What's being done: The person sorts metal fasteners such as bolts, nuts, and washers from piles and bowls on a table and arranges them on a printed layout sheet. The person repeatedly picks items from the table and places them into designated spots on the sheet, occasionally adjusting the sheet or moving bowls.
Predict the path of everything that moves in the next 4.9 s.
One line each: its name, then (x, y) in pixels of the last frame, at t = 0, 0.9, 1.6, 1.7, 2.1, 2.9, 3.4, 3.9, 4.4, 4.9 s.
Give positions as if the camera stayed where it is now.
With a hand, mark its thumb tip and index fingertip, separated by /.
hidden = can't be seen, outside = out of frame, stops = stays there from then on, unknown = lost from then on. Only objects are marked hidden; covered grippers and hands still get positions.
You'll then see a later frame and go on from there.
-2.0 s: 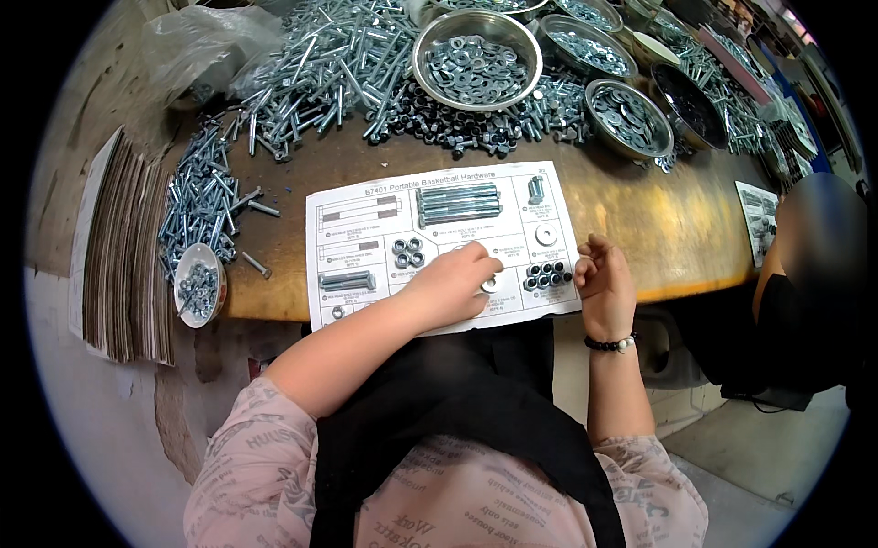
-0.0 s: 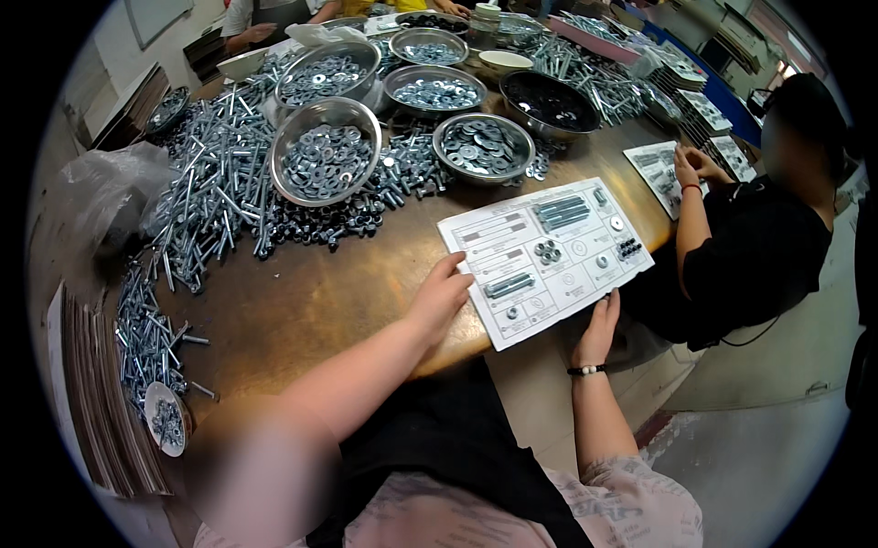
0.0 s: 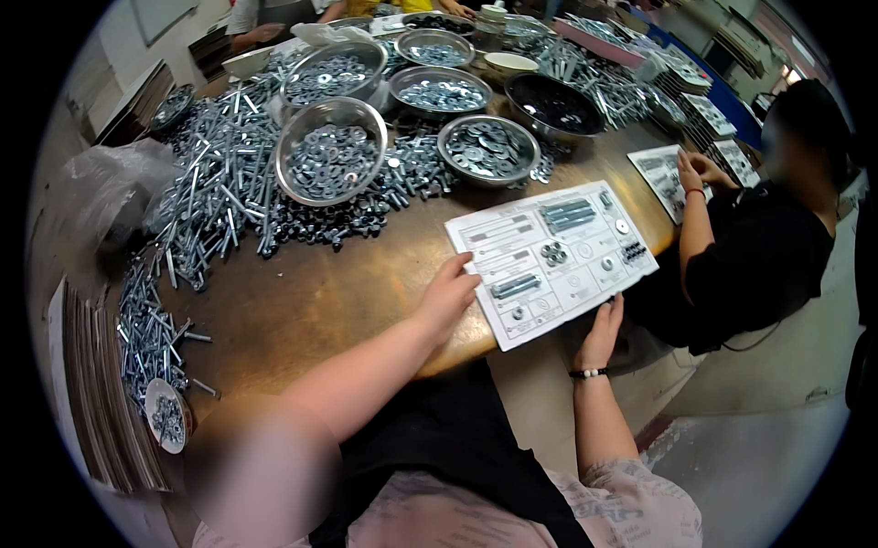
printed layout sheet with fasteners: (551, 260) (567, 243) stops
left hand: (480, 279)/(476, 258) (253, 365)/(234, 340) (197, 327)/(197, 321) (197, 334)/(199, 332) (213, 286)/(194, 291) (264, 313)/(235, 288) (274, 291)/(256, 262) (205, 378)/(213, 342) (260, 431)/(282, 417) (259, 431)/(264, 420)
right hand: (605, 307)/(616, 293) (396, 348)/(387, 321) (398, 350)/(391, 330) (400, 350)/(392, 331) (401, 350)/(392, 334) (399, 352)/(392, 339) (394, 352)/(388, 341) (303, 297)/(297, 262) (257, 390)/(235, 359) (255, 473)/(246, 464)

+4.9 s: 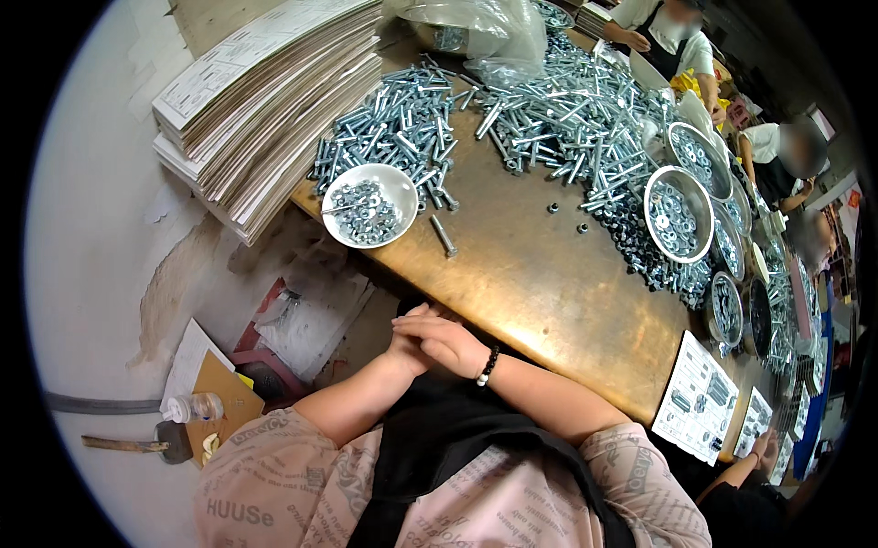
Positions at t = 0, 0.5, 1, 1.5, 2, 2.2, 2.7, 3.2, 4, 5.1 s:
clear plastic bag: (487, 27) (487, 27) (487, 27) (487, 27) (487, 27) (487, 27) (487, 27) (487, 27) (487, 27) (583, 56)
left hand: (416, 304)/(434, 302) (353, 309)/(371, 309) (374, 251)/(377, 261) (360, 304)/(349, 277) (495, 306)/(505, 273) (485, 309)/(496, 283) (474, 306)/(494, 279) (491, 305)/(506, 283) (473, 185)/(471, 173) (559, 99)/(563, 92)
right hand: (423, 346)/(400, 324) (551, 303)/(531, 296) (533, 330)/(522, 319) (555, 340)/(561, 315) (565, 356)/(574, 324) (562, 360)/(569, 326) (559, 358)/(561, 326) (562, 363)/(565, 332) (565, 283)/(564, 262) (528, 52)/(526, 34)

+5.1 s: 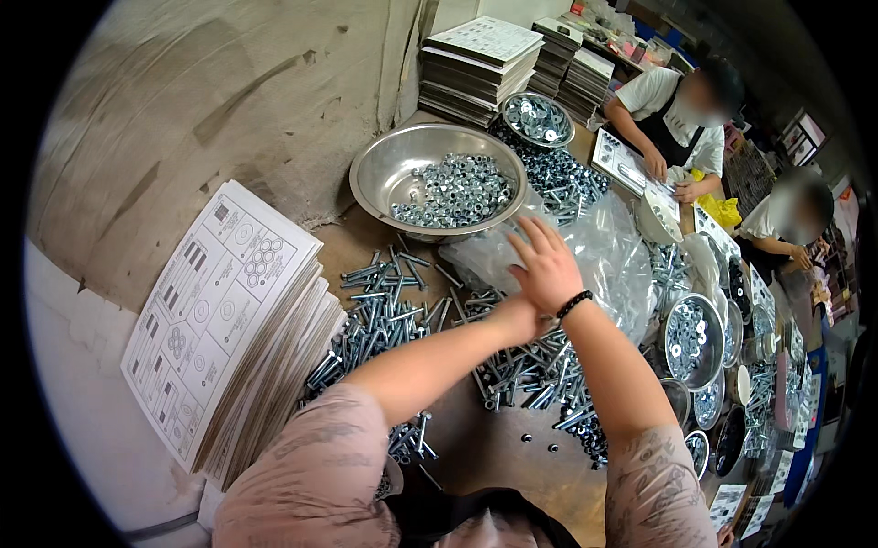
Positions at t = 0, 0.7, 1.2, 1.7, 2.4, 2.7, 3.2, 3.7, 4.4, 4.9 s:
large steel bowl of lock nuts: (438, 181) (437, 183) (428, 191) (451, 224) (435, 463) (425, 492) (517, 499) (533, 507) (526, 505) (520, 506)
left hand: (547, 315)/(553, 298) (372, 196)/(363, 191) (353, 204)/(354, 198) (331, 239)/(331, 222) (308, 521)/(275, 460) (312, 547)/(279, 496) (397, 532)/(406, 516) (439, 543)/(432, 501) (437, 544)/(430, 503) (407, 495)/(380, 456)
right hand: (515, 264)/(514, 234) (497, 200)/(499, 203) (486, 214)/(481, 220) (523, 258)/(527, 242) (511, 470)/(514, 435) (499, 496)/(497, 463) (563, 513)/(570, 486) (573, 523)/(578, 503) (575, 524)/(579, 506) (579, 526)/(589, 500)

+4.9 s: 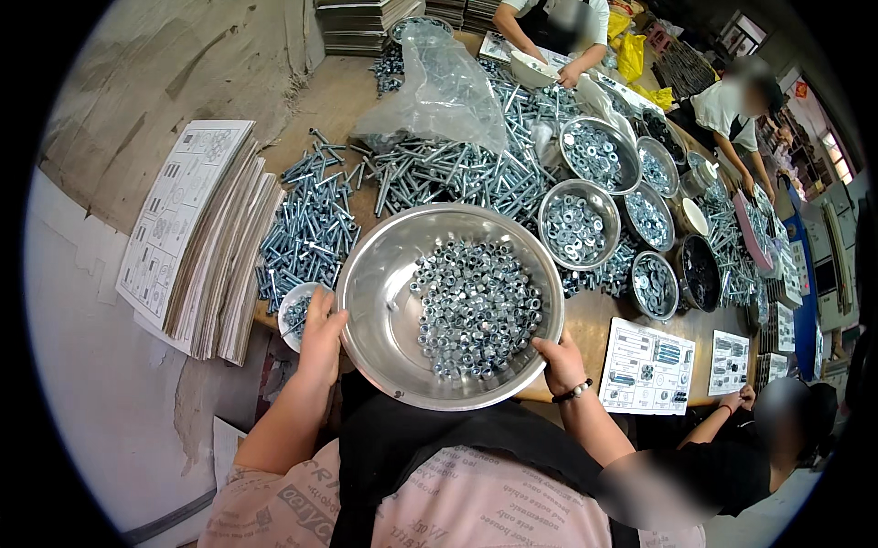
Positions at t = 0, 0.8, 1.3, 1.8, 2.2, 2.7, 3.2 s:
large steel bowl of lock nuts: (450, 306) (452, 310) (447, 316) (458, 323) (472, 328) (474, 348) (474, 353)
left hand: (341, 312)/(321, 291) (358, 303)/(352, 283) (357, 317)/(349, 299) (317, 210)/(307, 191) (322, 151)/(318, 144) (313, 139)/(315, 135) (338, 130)/(333, 121)
right hand: (536, 341)/(540, 315) (530, 359)/(537, 334) (524, 366)/(530, 343) (535, 371)/(541, 349) (540, 375)/(546, 359) (540, 390)/(545, 379) (540, 395)/(543, 385)

